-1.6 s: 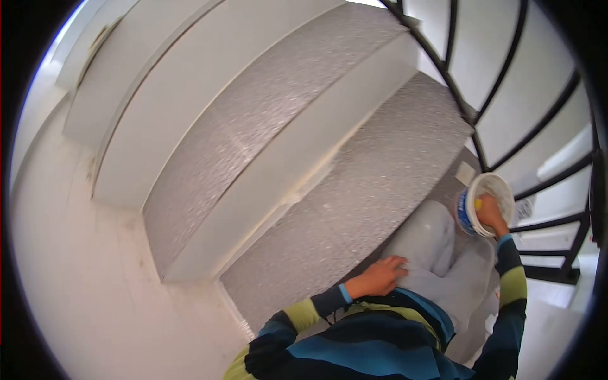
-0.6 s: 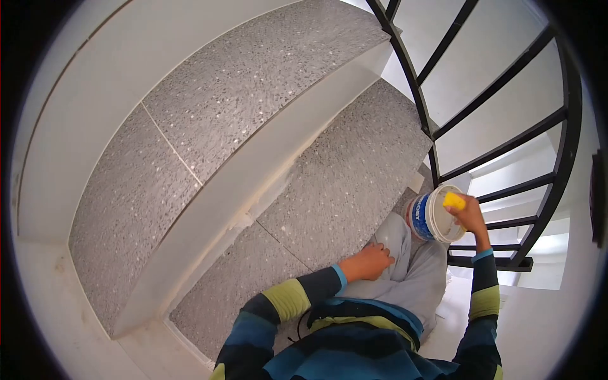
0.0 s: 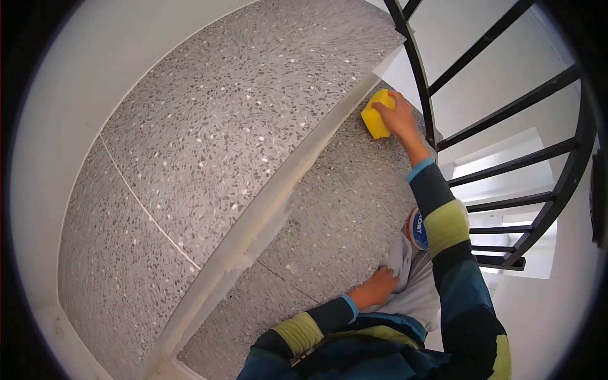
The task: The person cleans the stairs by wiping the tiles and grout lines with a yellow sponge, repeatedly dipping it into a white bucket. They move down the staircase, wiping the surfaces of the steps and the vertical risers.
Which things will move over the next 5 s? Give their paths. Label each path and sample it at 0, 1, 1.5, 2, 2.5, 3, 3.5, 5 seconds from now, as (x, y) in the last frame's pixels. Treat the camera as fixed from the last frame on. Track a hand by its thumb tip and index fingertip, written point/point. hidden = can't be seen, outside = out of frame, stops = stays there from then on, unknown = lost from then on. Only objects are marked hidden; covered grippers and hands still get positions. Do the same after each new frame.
yellow sponge: (377, 114) (347, 161) (368, 108) (358, 129) (363, 101) (362, 136) (246, 274) (342, 135)
left hand: (383, 289)/(393, 280) (384, 293)/(396, 283) (386, 293)/(394, 283) (385, 293)/(393, 284) (385, 291)/(393, 281) (381, 314)/(397, 305) (370, 326)/(383, 310) (365, 321)/(377, 309)
right hand: (375, 104)/(389, 90) (345, 144)/(341, 137) (377, 116)/(364, 102) (366, 134)/(359, 118) (354, 109)/(364, 102) (358, 136)/(373, 119) (262, 269)/(255, 242) (353, 141)/(346, 121)

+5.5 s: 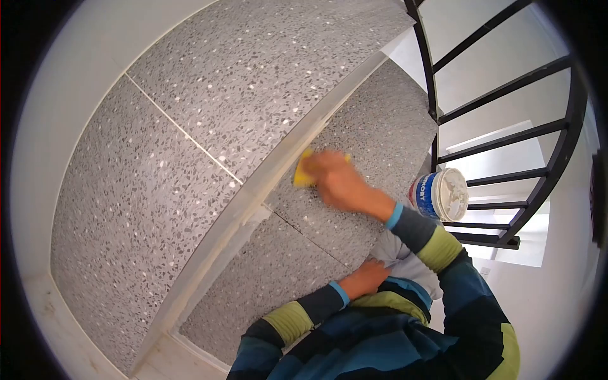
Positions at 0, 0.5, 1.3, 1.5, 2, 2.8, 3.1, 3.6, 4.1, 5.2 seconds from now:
yellow sponge: (307, 168) (377, 143) (366, 101) (353, 103) (360, 99) (334, 123) (377, 91) (308, 178) (274, 204) (441, 235)
right hand: (321, 179)/(305, 163) (383, 148)/(405, 132) (377, 115)/(371, 89) (361, 115)/(355, 98) (371, 107)/(365, 87) (354, 135)/(332, 123) (379, 102)/(374, 84) (320, 190)/(316, 157) (289, 215)/(273, 191) (456, 243)/(441, 206)

